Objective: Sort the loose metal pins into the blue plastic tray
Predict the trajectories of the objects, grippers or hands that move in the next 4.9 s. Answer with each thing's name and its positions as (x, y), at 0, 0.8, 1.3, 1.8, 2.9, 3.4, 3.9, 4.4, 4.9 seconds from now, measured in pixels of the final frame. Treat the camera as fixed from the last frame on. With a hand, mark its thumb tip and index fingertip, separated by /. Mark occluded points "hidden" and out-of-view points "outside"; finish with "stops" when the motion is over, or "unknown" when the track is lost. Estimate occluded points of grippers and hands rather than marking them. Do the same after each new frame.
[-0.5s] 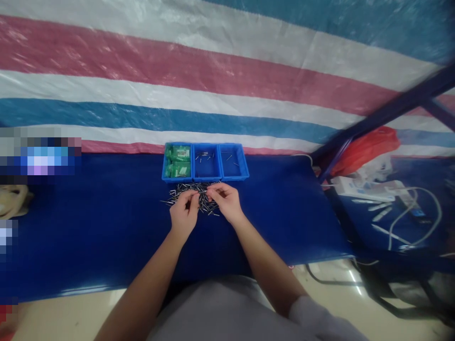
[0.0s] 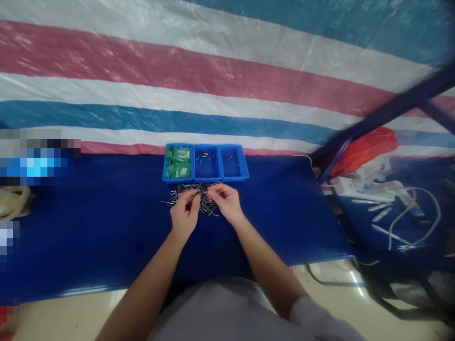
right hand: (207, 191)/(208, 190) (203, 196)/(200, 193) (204, 194)/(205, 192) (209, 191)/(210, 189) (209, 191)/(209, 180) (207, 197)/(198, 197) (208, 196)/(200, 192) (208, 198)/(199, 194) (209, 193)/(205, 190)

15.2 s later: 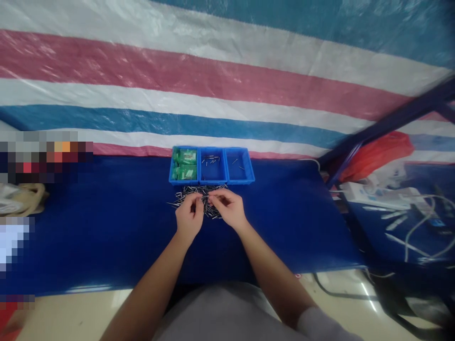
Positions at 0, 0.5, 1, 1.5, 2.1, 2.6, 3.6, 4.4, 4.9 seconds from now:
right hand: (210, 197)/(209, 193) (210, 198)/(208, 194) (210, 198)/(209, 194) (210, 198)/(208, 194) (209, 199)/(206, 194) (210, 200)/(205, 195) (212, 195)/(211, 193) (210, 197)/(209, 198) (212, 195)/(212, 207)

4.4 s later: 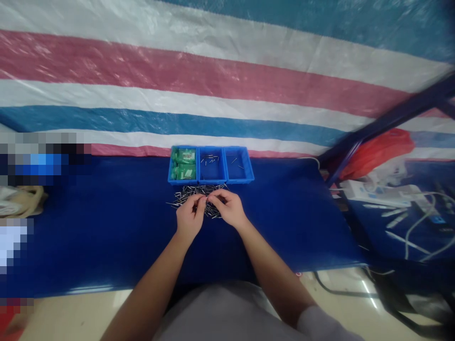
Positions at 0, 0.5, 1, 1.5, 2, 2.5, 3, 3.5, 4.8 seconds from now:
right hand: (208, 197)/(208, 199) (210, 195)/(211, 207) (210, 196)/(212, 207) (209, 196)/(214, 208) (209, 196)/(214, 208) (210, 193)/(213, 205) (216, 189)/(218, 194) (215, 191)/(218, 175) (213, 193)/(217, 188)

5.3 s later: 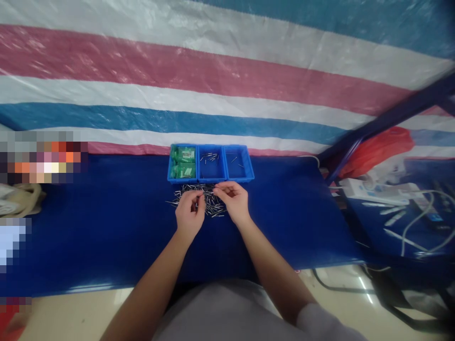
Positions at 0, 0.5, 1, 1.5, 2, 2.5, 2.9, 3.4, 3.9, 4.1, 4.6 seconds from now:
right hand: (214, 189)/(219, 186) (212, 193)/(216, 188) (212, 193)/(215, 188) (212, 192)/(214, 188) (209, 195)/(210, 191) (206, 199)/(205, 194) (208, 196)/(207, 191) (206, 197)/(206, 192) (207, 197)/(207, 193) (207, 196)/(207, 192) (205, 199)/(203, 195)

